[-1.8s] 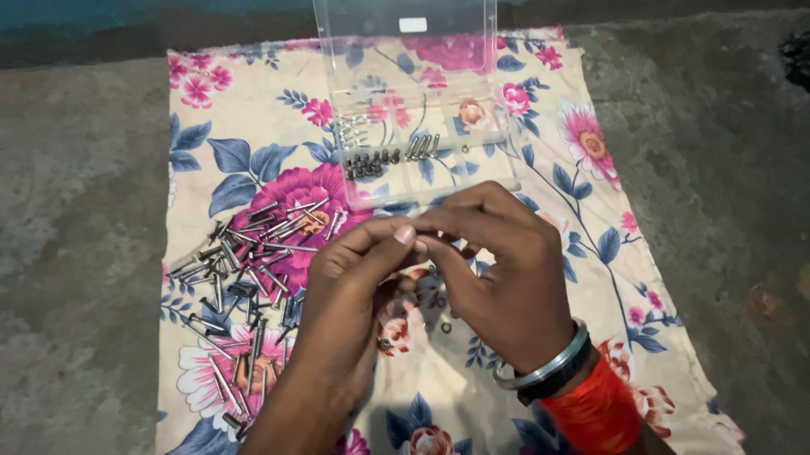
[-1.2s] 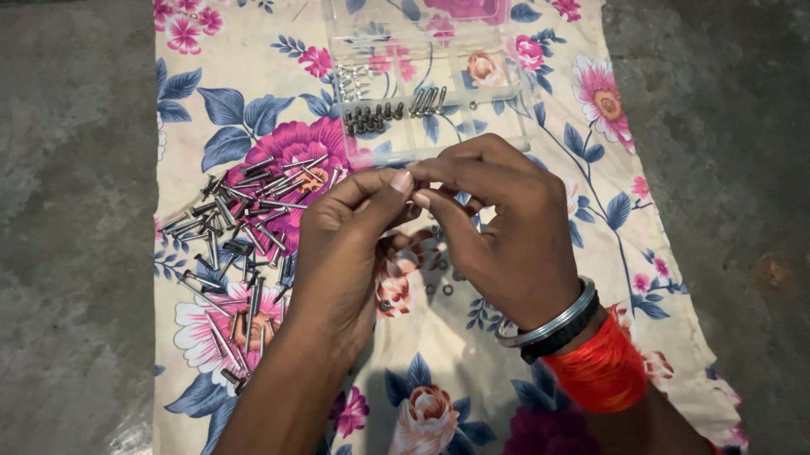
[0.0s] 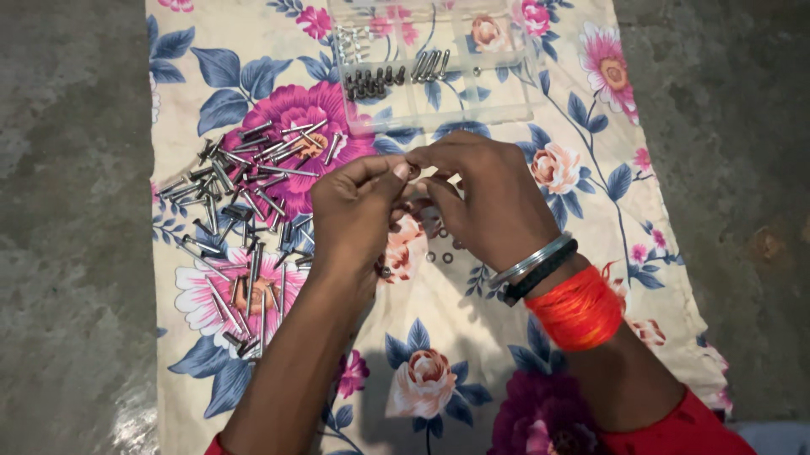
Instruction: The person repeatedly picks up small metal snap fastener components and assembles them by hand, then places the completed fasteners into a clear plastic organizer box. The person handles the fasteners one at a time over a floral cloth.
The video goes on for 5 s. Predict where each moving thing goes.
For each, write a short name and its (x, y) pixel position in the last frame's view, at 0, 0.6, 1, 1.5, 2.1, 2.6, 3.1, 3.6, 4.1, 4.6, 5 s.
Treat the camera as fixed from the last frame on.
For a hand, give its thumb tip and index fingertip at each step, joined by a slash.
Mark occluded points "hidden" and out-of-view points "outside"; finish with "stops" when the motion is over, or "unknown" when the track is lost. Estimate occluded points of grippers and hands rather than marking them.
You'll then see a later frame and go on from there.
small silver ring fastener: (415, 171) (421, 150) (425, 144) (422, 145) (416, 147) (420, 147) (450, 122) (437, 123) (430, 125) hidden hidden
left hand: (406, 168)/(413, 163) (412, 151)/(412, 151) (410, 148)/(427, 167) (410, 151)/(428, 159) (403, 149)/(415, 155) (406, 150)/(429, 154) (394, 142)/(418, 138) (423, 146)/(428, 104) (415, 150)/(420, 117) (440, 198)/(430, 165) (443, 204)/(427, 167)
right hand: (431, 183)/(415, 156) (430, 163)/(417, 137) (436, 159)/(430, 137) (439, 157)/(420, 135) (429, 156)/(419, 138) (426, 159)/(418, 136) (452, 143)/(445, 118) (455, 136)/(432, 134) (449, 134)/(423, 141) (511, 74)/(510, 67) (515, 83)/(503, 77)

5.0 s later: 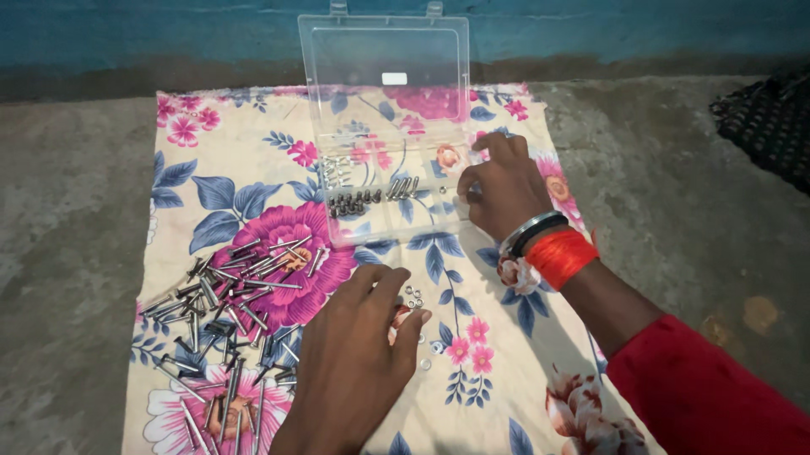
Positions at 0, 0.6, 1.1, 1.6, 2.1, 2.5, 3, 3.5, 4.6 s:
small silver ring fastener: hidden hidden hidden hidden hidden hidden hidden (420, 296) (428, 280)
left hand: (421, 315)/(406, 283) (423, 313)/(409, 288) (427, 317)/(415, 286) (425, 322)/(413, 287) (427, 322)/(414, 290) (408, 319)/(398, 299) (402, 314)/(389, 295) (395, 315)/(389, 295) (413, 291)/(420, 270)
right hand: (477, 201)/(466, 197) (484, 219)/(468, 201) (473, 226)/(465, 196) (470, 223)/(465, 194) (469, 221)/(464, 193) (481, 216)/(478, 183) (492, 242)/(489, 224) (419, 306)/(425, 285) (438, 290)/(436, 269)

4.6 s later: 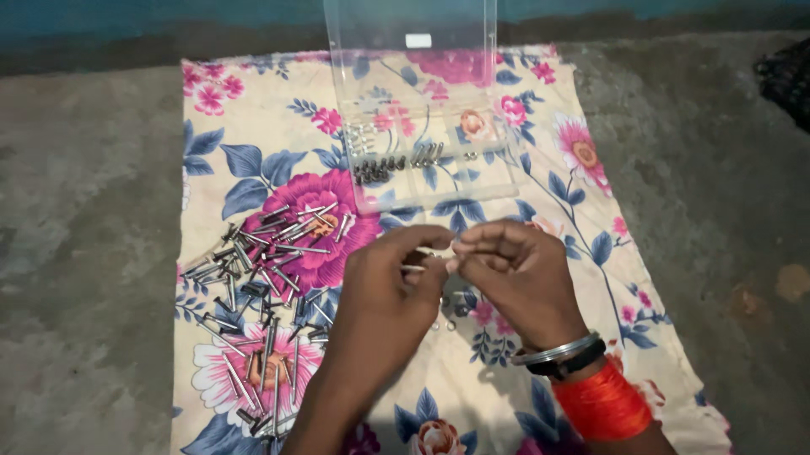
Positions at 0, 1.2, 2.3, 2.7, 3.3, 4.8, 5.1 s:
small silver ring fastener: (453, 252) hidden (438, 245) (437, 248) (438, 242) (443, 244) (446, 246)
left hand: (440, 262)/(447, 242) (433, 259)/(435, 248) (433, 246)/(444, 252) (430, 245)/(443, 254) (429, 238)/(444, 249) (430, 242)/(443, 252) (434, 248)/(437, 252)
right hand: (462, 262)/(461, 241) (446, 258)/(439, 248) (447, 252)/(433, 232) (449, 253)/(435, 233) (456, 250)/(439, 228) (453, 253)/(441, 229) (453, 251)/(447, 235)

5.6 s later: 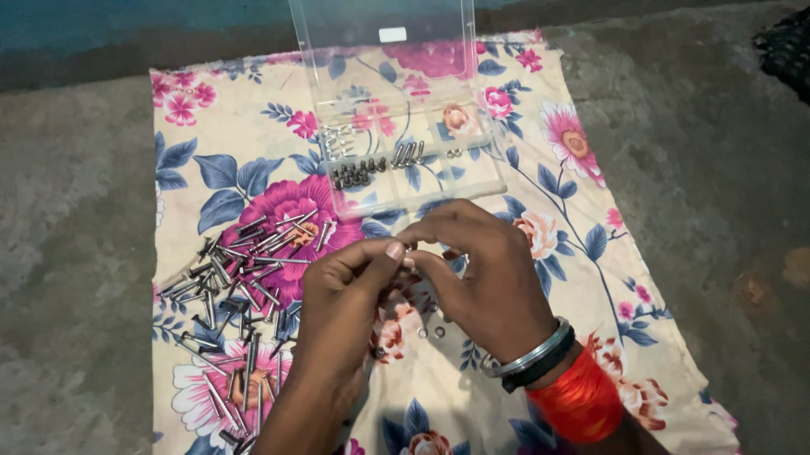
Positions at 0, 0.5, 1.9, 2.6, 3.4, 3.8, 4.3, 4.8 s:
left hand: (395, 248)/(411, 253) (395, 245)/(405, 251) (393, 245)/(403, 255) (391, 245)/(406, 245) (397, 248)/(397, 234) (398, 248)/(402, 245) (393, 249)/(402, 246) (405, 254)/(408, 239)
right hand: (412, 253)/(402, 232) (423, 248)/(402, 225) (426, 247)/(403, 225) (416, 243)/(416, 223) (425, 244)/(410, 225) (422, 240)/(412, 223) (418, 246)/(406, 227) (429, 236)/(410, 214)

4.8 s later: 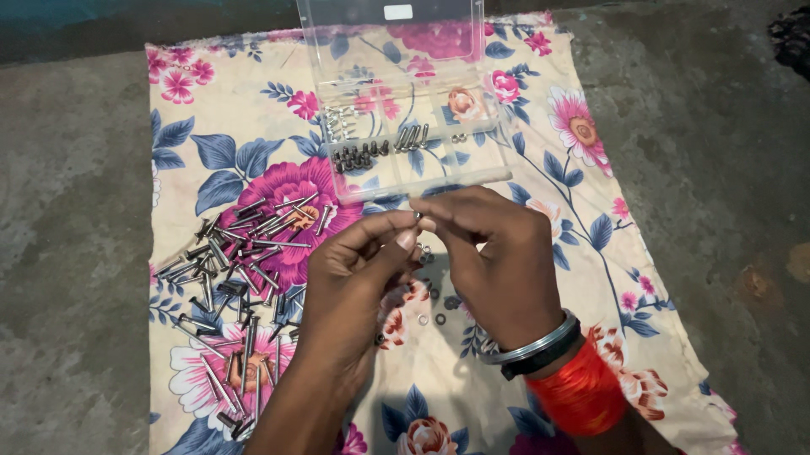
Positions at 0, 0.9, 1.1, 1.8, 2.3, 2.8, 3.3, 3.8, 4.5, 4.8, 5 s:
small silver ring fastener: (418, 216) (440, 199) (440, 201) (441, 203) (426, 204) (409, 222) (409, 228) (407, 228) (410, 233) stops
left hand: (410, 238)/(413, 224) (402, 262)/(435, 209) (388, 275)/(440, 210) (397, 271)/(435, 212) (417, 242)/(419, 206) (403, 230)/(414, 225) (399, 231)/(404, 228) (400, 229)/(396, 213) (401, 234)/(393, 215) (404, 236)/(392, 214) (406, 235)/(402, 220)
right hand: (436, 220)/(417, 197) (451, 206)/(431, 194) (452, 208)/(434, 195) (449, 210)/(432, 196) (436, 215)/(427, 197) (419, 229)/(414, 209) (422, 231)/(410, 213) (418, 233)/(413, 217) (425, 236)/(402, 217) (421, 234)/(411, 215) (418, 235)/(411, 216)

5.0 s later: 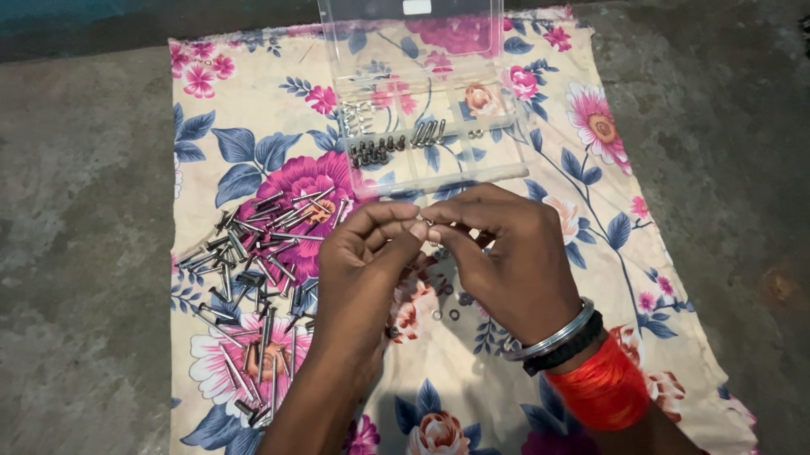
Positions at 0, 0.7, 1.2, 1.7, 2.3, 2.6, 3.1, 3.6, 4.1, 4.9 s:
small silver ring fastener: (429, 224) (424, 232) (424, 230) (425, 228) (433, 220) (497, 153) (488, 130) (492, 128) (484, 129) (482, 129)
left hand: (421, 229)/(417, 214) (414, 227)/(410, 212) (410, 227)/(408, 214) (411, 230)/(410, 213) (416, 224)/(414, 216) (413, 223)/(419, 221) (424, 225)/(429, 228) (425, 222)/(431, 228) (428, 226)/(434, 229) (430, 227)/(438, 229)
right hand: (434, 229)/(426, 210) (430, 235)/(419, 213) (437, 235)/(423, 211) (438, 235)/(422, 212) (441, 226)/(433, 204) (497, 165)/(504, 149) (496, 140)/(505, 126) (511, 151)/(504, 144) (508, 156)/(499, 136) (495, 157)/(484, 141)

